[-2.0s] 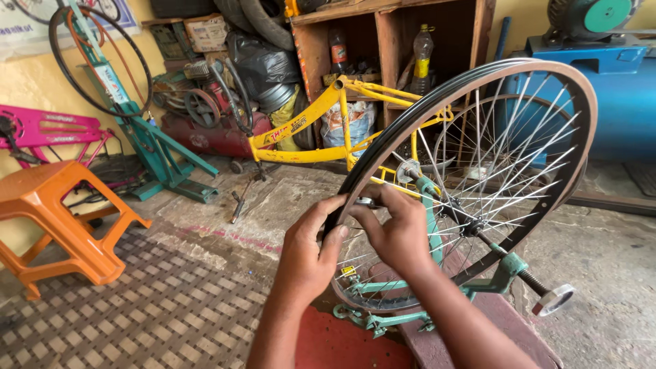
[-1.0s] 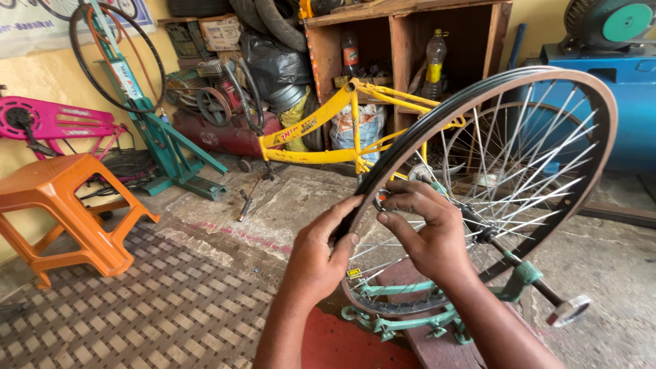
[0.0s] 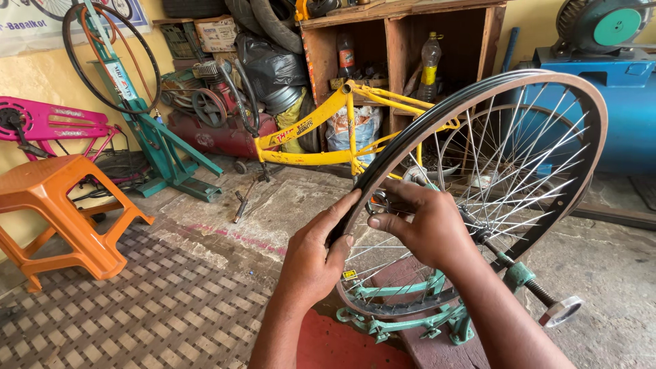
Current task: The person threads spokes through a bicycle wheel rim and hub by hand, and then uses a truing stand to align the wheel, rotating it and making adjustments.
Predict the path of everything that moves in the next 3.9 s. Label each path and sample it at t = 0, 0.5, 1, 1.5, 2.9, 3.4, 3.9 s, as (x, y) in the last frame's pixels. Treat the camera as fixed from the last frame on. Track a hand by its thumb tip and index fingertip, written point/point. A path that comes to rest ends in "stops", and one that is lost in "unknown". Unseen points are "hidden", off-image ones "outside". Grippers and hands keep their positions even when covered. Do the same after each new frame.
small round metal spoke wrench: (376, 203) (373, 207) (389, 230) (373, 217) (375, 202) (370, 206) (376, 201)
left hand: (350, 238)/(354, 188) (343, 239)/(353, 191) (349, 228)/(348, 206) (363, 226)/(358, 220) (348, 231)/(353, 195) (346, 231)/(349, 196) (348, 231)/(340, 184)
right hand: (372, 226)/(385, 186) (363, 219)/(378, 191) (363, 239)/(376, 211) (361, 233)/(391, 208) (367, 219)/(389, 187) (363, 228)/(370, 186) (366, 208)/(386, 200)

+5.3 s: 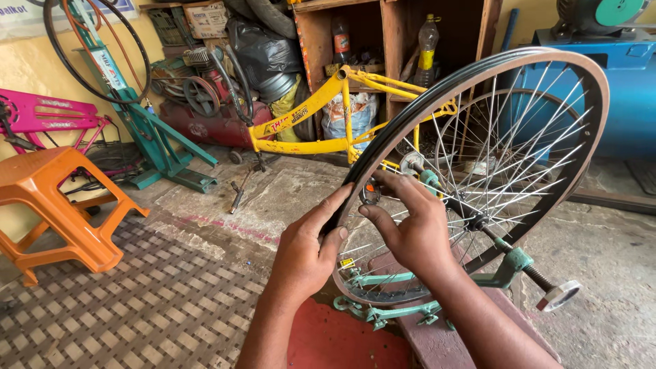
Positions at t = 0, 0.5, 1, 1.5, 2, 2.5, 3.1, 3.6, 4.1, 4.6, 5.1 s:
black-rimmed spoked bicycle wheel: (467, 181) (469, 182) (453, 187) (460, 182) (460, 184) (464, 180) (461, 180) (459, 184) (450, 186) (434, 189) (428, 187)
small round metal spoke wrench: (370, 192) (373, 194) (383, 198) (360, 201) (359, 196) (379, 210) (349, 228) (351, 227) (357, 225) (415, 239) (476, 254)
mint-green truing stand on wooden base: (461, 284) (461, 284) (461, 284) (461, 284) (461, 284) (461, 284) (461, 284) (461, 284) (461, 284) (424, 295) (421, 287)
left hand: (344, 229)/(348, 182) (344, 229)/(349, 181) (339, 225)/(337, 193) (339, 219)/(338, 193) (339, 221)/(339, 194) (336, 238)/(330, 190) (335, 236)/(331, 193) (335, 237)/(334, 195) (340, 232)/(332, 197) (348, 217)/(343, 206) (428, 339)/(429, 323)
right hand: (365, 211)/(377, 175) (357, 200)/(358, 176) (368, 208)/(390, 178) (351, 220)/(365, 182) (360, 200)/(359, 193) (379, 223)/(383, 214) (352, 240)/(356, 228) (355, 242)/(359, 230) (359, 219)/(364, 221) (511, 230)/(516, 231) (532, 191)/(529, 194)

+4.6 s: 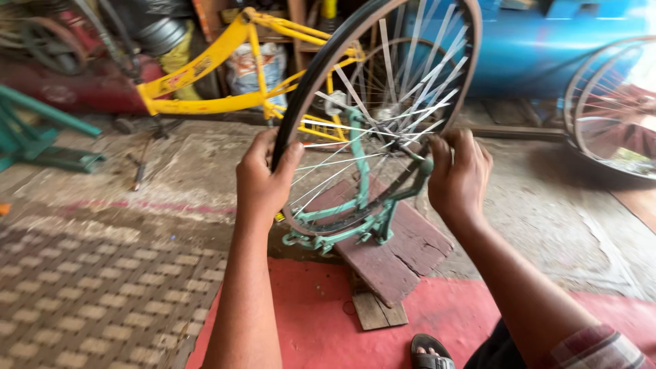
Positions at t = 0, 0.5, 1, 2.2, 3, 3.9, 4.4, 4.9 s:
black-rimmed spoked bicycle wheel: (377, 111) (379, 102) (365, 120) (368, 139) (368, 139) (368, 138) (373, 134) (373, 134)
small round metal spoke wrench: (360, 163) (409, 170) (453, 176) (419, 228) (403, 244) (393, 245) (414, 143) (393, 135)
mint-green truing stand on wooden base: (375, 207) (370, 203) (365, 198) (363, 205) (363, 210) (360, 207) (367, 215) (367, 211)
left hand: (299, 145)/(290, 136) (386, 238)/(383, 228) (377, 226)/(371, 221) (344, 245)/(338, 233) (337, 242)/(330, 234) (369, 215)/(361, 220) (338, 163)/(335, 140) (330, 146)/(339, 142)
right hand: (439, 141)/(442, 142) (446, 114)/(443, 118) (459, 153)/(446, 161) (407, 223)/(404, 233) (398, 247)/(394, 247) (391, 251)/(389, 251) (403, 151)/(404, 146) (386, 141)/(392, 138)

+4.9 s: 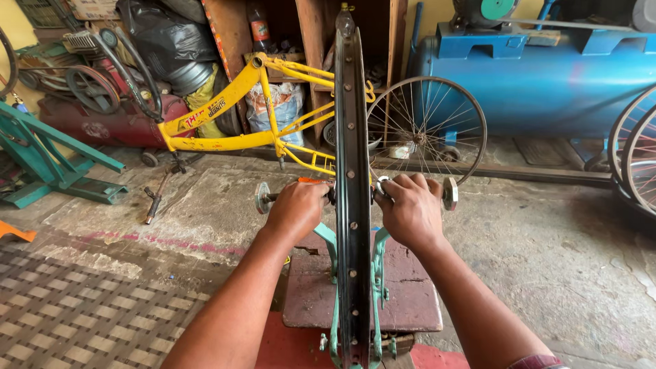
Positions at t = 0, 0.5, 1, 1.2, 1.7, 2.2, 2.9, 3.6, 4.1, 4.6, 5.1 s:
black-rimmed spoked bicycle wheel: (353, 190) (353, 190) (364, 197) (361, 185) (361, 185) (361, 185) (353, 196) (344, 205) (344, 205) (351, 211) (355, 192)
small round metal spoke wrench: (383, 188) (402, 199) (405, 317) (405, 312) (405, 311) (405, 311) (452, 211) (464, 225) (455, 248) (437, 259) (412, 273)
left hand: (315, 198)/(326, 193) (319, 212)/(317, 204) (357, 251)/(345, 262) (352, 340)/(347, 322) (330, 338)/(329, 315) (336, 346)/(329, 303) (336, 284)/(313, 251) (341, 298)/(331, 275) (336, 319)/(333, 299) (348, 318)/(337, 307) (347, 360)/(341, 331)
right hand: (376, 194)/(383, 190) (391, 205)/(390, 202) (397, 330)/(406, 329) (396, 328)/(404, 324) (395, 322)/(406, 322) (396, 320)/(399, 312) (431, 219)/(407, 193) (426, 227)/(424, 209) (419, 258)/(421, 237) (406, 274)/(408, 254) (395, 284)/(406, 278)

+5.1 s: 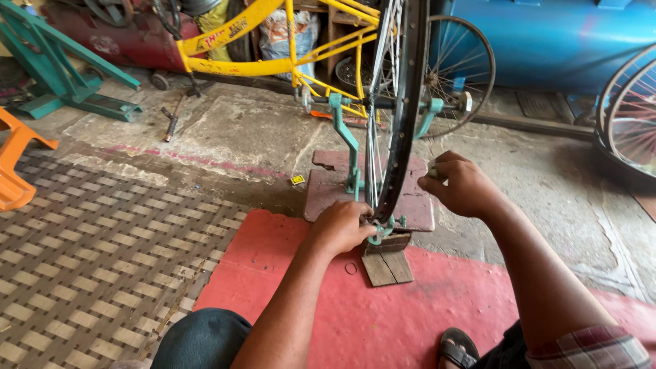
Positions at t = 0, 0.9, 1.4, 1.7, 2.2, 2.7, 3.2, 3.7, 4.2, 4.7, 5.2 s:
black-rimmed spoked bicycle wheel: (396, 103) (371, 104) (374, 108) (373, 106) (376, 107) (377, 105) (378, 105) (373, 106) stops
small round metal spoke wrench: (434, 171) (388, 202) (381, 198) (376, 200) (377, 203) (378, 205) (379, 208) (375, 212) (371, 217) (381, 196) hidden
left hand: (373, 232)/(369, 215) (363, 232)/(372, 226) (374, 224)/(374, 221) (374, 221)/(371, 222) (378, 225)/(375, 225) (374, 225)/(371, 226) (375, 230)/(371, 228) (373, 230)/(370, 227) (372, 231)/(370, 228) (372, 222)/(371, 219) (374, 224)/(367, 227)
right hand: (419, 178)/(427, 177) (393, 203)/(390, 192) (383, 199)/(379, 190) (379, 201)/(372, 193) (370, 202)/(373, 203) (372, 206)/(369, 202) (381, 196)/(378, 194) (374, 207)/(379, 207) (375, 212)/(361, 209) (386, 191)/(382, 194) (373, 204)/(378, 208)

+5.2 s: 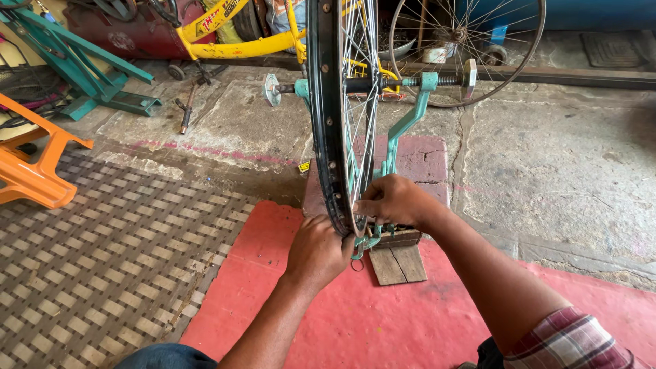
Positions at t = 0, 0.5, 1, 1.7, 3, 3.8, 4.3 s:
black-rimmed spoked bicycle wheel: (343, 90) (344, 94) (342, 90) (341, 92) (355, 86) (353, 89) (362, 91)
left hand: (356, 233)/(351, 235) (360, 236)/(351, 230) (351, 233)/(353, 225) (361, 232)/(354, 232) (361, 234)/(362, 225) stops
right hand: (357, 209)/(367, 210) (361, 219)/(356, 215) (357, 211)/(366, 209) (358, 220)/(356, 219) (369, 210)/(384, 209) (533, 201)/(529, 192) (529, 181)/(523, 169)

